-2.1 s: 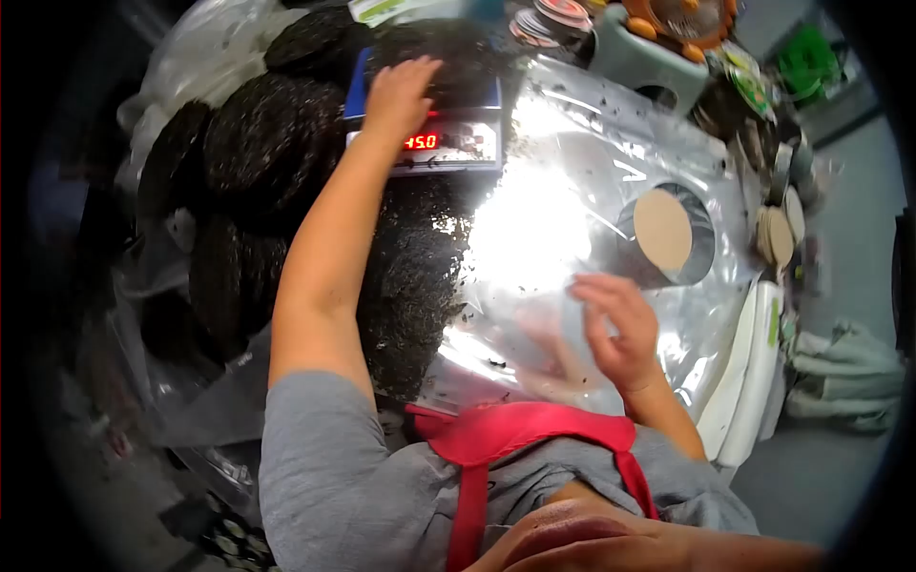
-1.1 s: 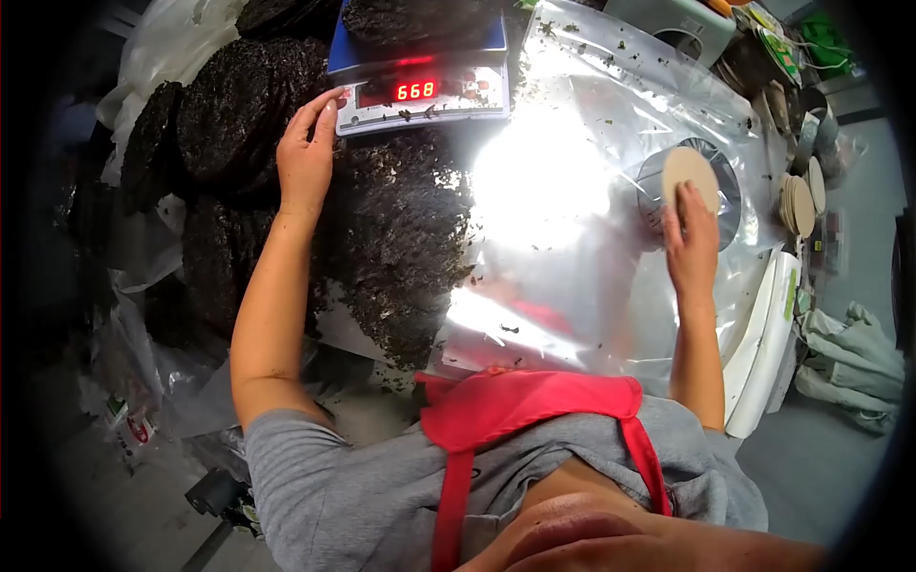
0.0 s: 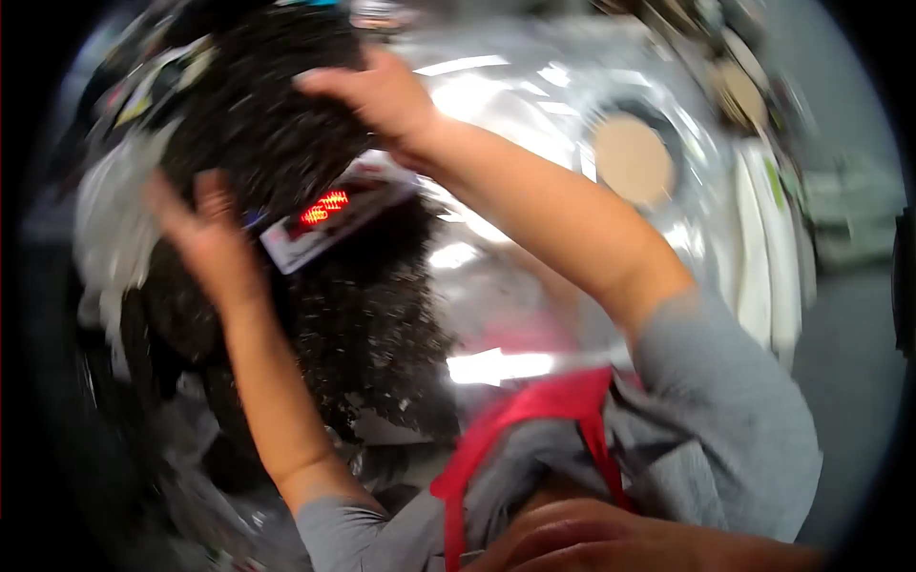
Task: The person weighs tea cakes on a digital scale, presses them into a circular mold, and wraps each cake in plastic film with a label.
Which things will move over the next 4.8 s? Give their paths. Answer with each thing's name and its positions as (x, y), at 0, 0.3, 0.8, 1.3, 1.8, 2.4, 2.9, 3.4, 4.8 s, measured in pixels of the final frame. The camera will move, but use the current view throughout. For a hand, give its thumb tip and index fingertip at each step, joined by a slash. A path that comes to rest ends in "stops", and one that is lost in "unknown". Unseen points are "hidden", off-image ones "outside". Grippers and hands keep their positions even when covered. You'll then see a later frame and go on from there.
thin dark tea cake: (269, 114) (630, 194) (669, 169) (642, 167) (659, 167) (659, 167) (659, 167) (659, 167) hidden
thick dark tea cake: (300, 141) (300, 141) (300, 141) (300, 141) (289, 142) (310, 132) (344, 124) (535, 259) (660, 150)
left hand: (244, 176)/(190, 141) (583, 168)/(535, 129) (629, 193)/(637, 114) (622, 189)/(627, 163) (429, 112)/(372, 51) (247, 142)/(239, 136) (291, 149)/(277, 151) (460, 321)/(403, 243) (634, 100)/(629, 95)
right hand: (306, 83)/(312, 65) (659, 168)/(667, 132) (685, 155)/(705, 119) (653, 208)/(640, 165) (690, 116)/(680, 107) (362, 104)/(375, 109) (349, 104)/(381, 93) (628, 283)/(619, 187) (708, 125)/(695, 115)

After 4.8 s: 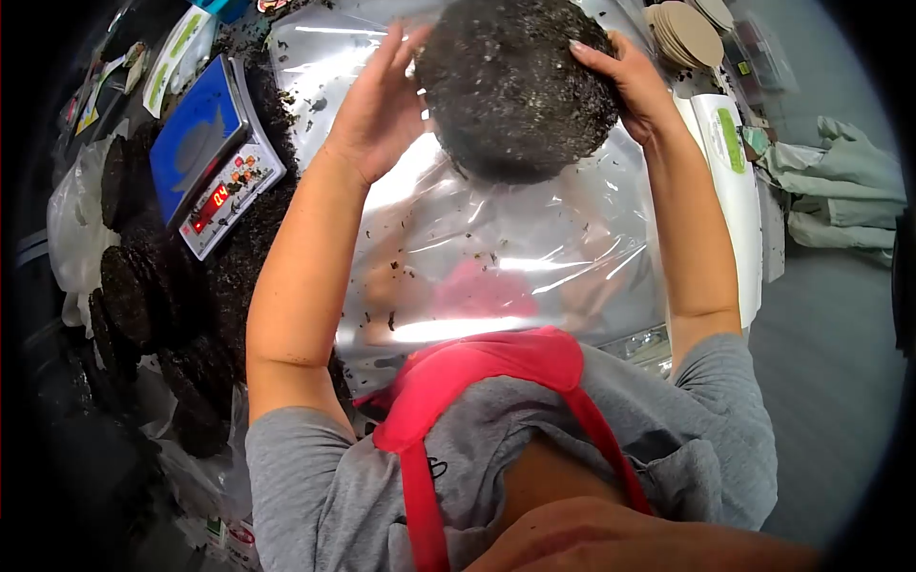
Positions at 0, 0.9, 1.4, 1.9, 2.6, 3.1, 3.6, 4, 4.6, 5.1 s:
thick dark tea cake: (518, 86) (525, 102) (503, 101) (502, 105) (505, 105) (506, 104) (506, 88) (499, 191) (500, 224) (494, 229)
clear plastic film sheet: (501, 207) (501, 207) (501, 207) (501, 207) (501, 207) (501, 207) (470, 203) (452, 265) (496, 227) (483, 227)
left hand: (413, 38)/(444, 29) (456, 68)/(465, 79) (453, 80)/(413, 88) (468, 93)/(419, 76) (467, 72)/(448, 51) (467, 66)/(457, 32) (443, 254)/(473, 239) (462, 258)/(434, 197) (447, 216)/(452, 188) (440, 220)/(406, 174)
right hand: (574, 47)/(575, 40) (553, 65)/(565, 29) (525, 72)/(550, 28) (507, 86)/(472, 31) (471, 129)/(479, 82) (461, 129)/(473, 96) (457, 149)/(464, 105) (459, 249)/(467, 192) (595, 345)/(602, 316) (504, 303)/(544, 238)

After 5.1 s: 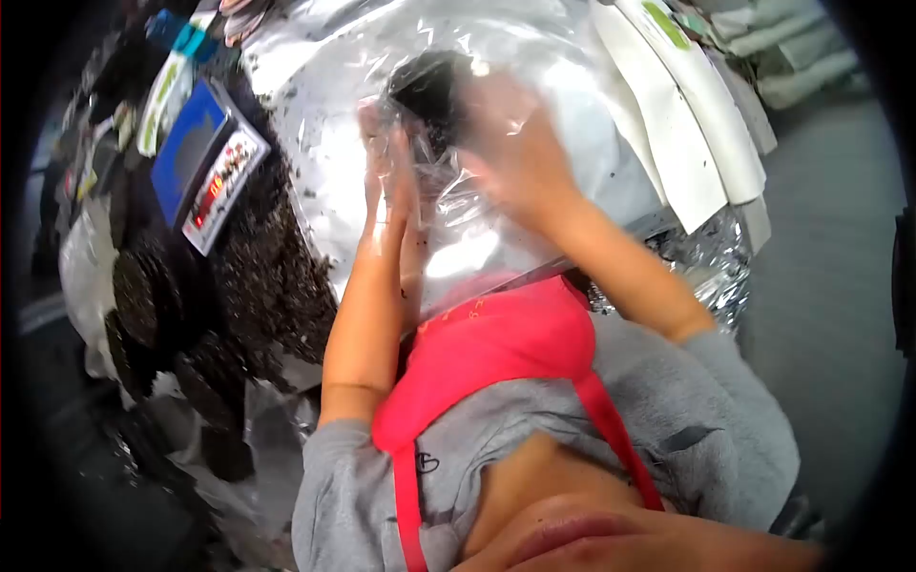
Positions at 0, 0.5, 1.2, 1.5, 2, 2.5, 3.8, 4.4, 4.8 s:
metal ring mold: (447, 120) (447, 120) (452, 137) (456, 141) (465, 141) (466, 138) (454, 118) stops
thick dark tea cake: (441, 112) (454, 115) (453, 138) (456, 142) (465, 139) (465, 136) (461, 112) (452, 115) (448, 114)
clear plastic film sheet: (451, 150) (463, 117) (464, 132) (462, 137) (481, 143) (468, 141) (455, 119) stops
round white and green label: hidden hidden hidden hidden hidden (629, 4) (663, 17) (514, 1) (409, 102)
left hand: (401, 135)/(365, 111) (455, 142)/(448, 106) (474, 170)/(458, 134) (421, 148)/(360, 104) (455, 136)/(480, 116) (449, 146)/(449, 102) (456, 140)/(463, 98) (447, 147)/(463, 105) (466, 148)/(465, 119)
right hand: (462, 160)/(479, 94) (494, 169)/(486, 141) (495, 111)/(478, 70) (501, 111)/(473, 74) (485, 103)/(454, 69) (492, 135)/(482, 127) (649, 45)/(643, 34) (569, 77)/(547, 58) (453, 124)/(425, 104)

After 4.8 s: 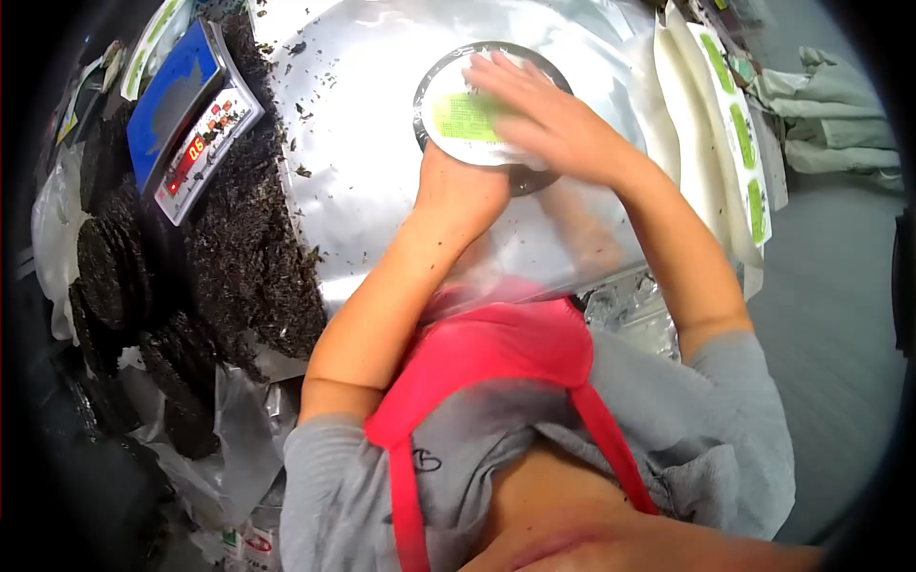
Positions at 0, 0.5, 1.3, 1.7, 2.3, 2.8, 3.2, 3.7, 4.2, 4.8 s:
round cardboard disc: hidden hidden hidden hidden hidden outside outside (473, 32) (482, 35) (482, 35)
metal ring mold: (495, 117) (492, 115) (608, 196) (588, 147) (476, 45) stops
thick dark tea cake: (495, 117) (493, 112) (307, 480) hidden hidden hidden hidden hidden hidden hidden
clear plastic film sheet: (495, 117) (493, 112) (307, 480) hidden hidden hidden hidden hidden hidden hidden
round white and green label: (479, 112) (493, 99) (300, 477) hidden hidden hidden hidden hidden hidden hidden
clear plastic film sheet: (415, 164) (415, 164) (415, 164) (475, 207) (473, 150) (473, 97) (449, 99) stops
thick dark tea cake: hidden hidden hidden hidden hidden hidden (102, 253) (111, 256) (111, 265) (143, 111)
left hand: (506, 160)/(510, 125) (477, 186)/(401, 101) (284, 409)/(275, 396) (516, 273)/(527, 244) (552, 200)/(565, 191) (472, 152)/(476, 144) (399, 213)/(397, 190) (144, 261)/(100, 258) (137, 284)/(102, 265) (197, 111)/(149, 87)
right hand: (503, 134)/(472, 99) (479, 159)/(444, 119) (594, 261)/(586, 217) (569, 201)/(566, 178) (466, 154)/(443, 130) outside (665, 1)/outside (495, 76)/(477, 53) (327, 197)/(290, 202) (372, 223)/(335, 222)

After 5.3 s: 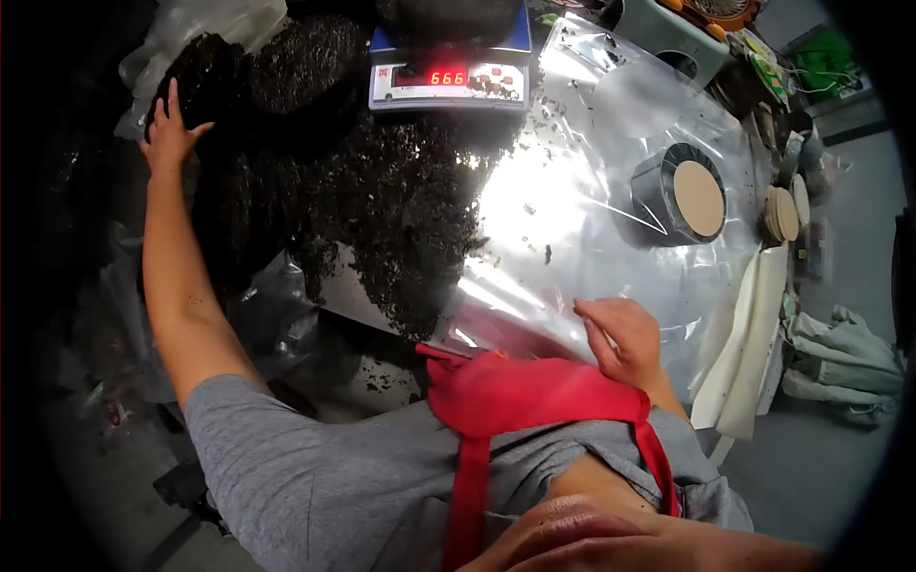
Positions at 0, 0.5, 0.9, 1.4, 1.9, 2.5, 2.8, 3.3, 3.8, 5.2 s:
thick dark tea cake: (449, 17) (449, 17) (449, 17) (449, 17) (449, 17) (449, 17) (449, 17) (449, 17) (449, 10) (554, 122)
thin dark tea cake: (197, 86) (171, 122) (271, 164) outside outside (719, 202) (720, 205) (693, 199) (703, 193) (703, 193)
left hand: (201, 120)/(176, 79) (173, 204)/(152, 163) (334, 152)/(319, 101) (485, 21)/outside outside (686, 183)/(674, 128) (672, 215)/(705, 161) (666, 232)/(673, 202) (515, 54)/outside (503, 54)/(489, 33)
right hand: (590, 322)/(582, 305) (453, 304)/(440, 282) (444, 206)/(434, 171) (526, 164)/(509, 157) (582, 28)/(576, 15) (718, 194)/(731, 190) (714, 208)/(734, 185) (673, 222)/(680, 193) (778, 191)/(770, 176) (620, 111)/(609, 93)

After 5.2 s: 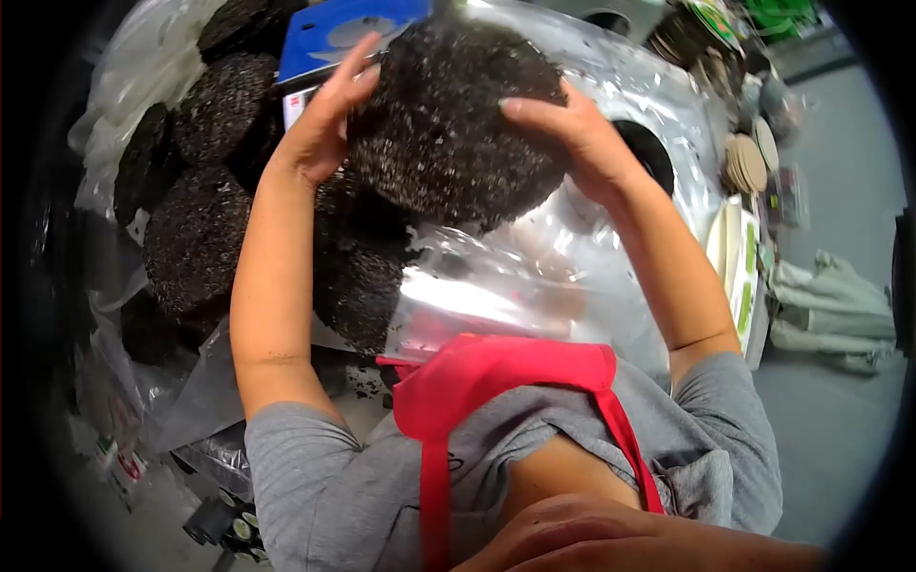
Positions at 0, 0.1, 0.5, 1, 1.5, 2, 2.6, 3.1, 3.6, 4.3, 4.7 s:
clear plastic film sheet: (572, 236) (572, 236) (572, 236) (572, 236) (572, 236) (572, 236) (606, 232) (575, 237) (586, 243) (599, 213) (599, 216)
thick dark tea cake: (458, 123) (481, 171) (653, 186) (629, 174) (629, 174) (628, 175) (634, 143) (596, 210) stops
left hand: (375, 73)/(375, 45) (432, 129)/(436, 117) (677, 127)/(646, 119) (634, 161)/(605, 119) (616, 158)/(600, 113) (614, 130)/(614, 108) (631, 202)/(636, 198) (600, 224)/(562, 167) (577, 215)/(593, 194) (600, 251)/(608, 182) (590, 230)/(602, 208)
right hand: (508, 105)/(507, 82) (545, 147)/(530, 122) (747, 195)/(728, 146) (660, 168)/(677, 134) (638, 170)/(641, 120) (602, 176)/(612, 142) (588, 168)/(596, 138) (577, 232)/(583, 195) (626, 358)/(641, 334) (594, 237)/(604, 241) (614, 285)/(615, 264)

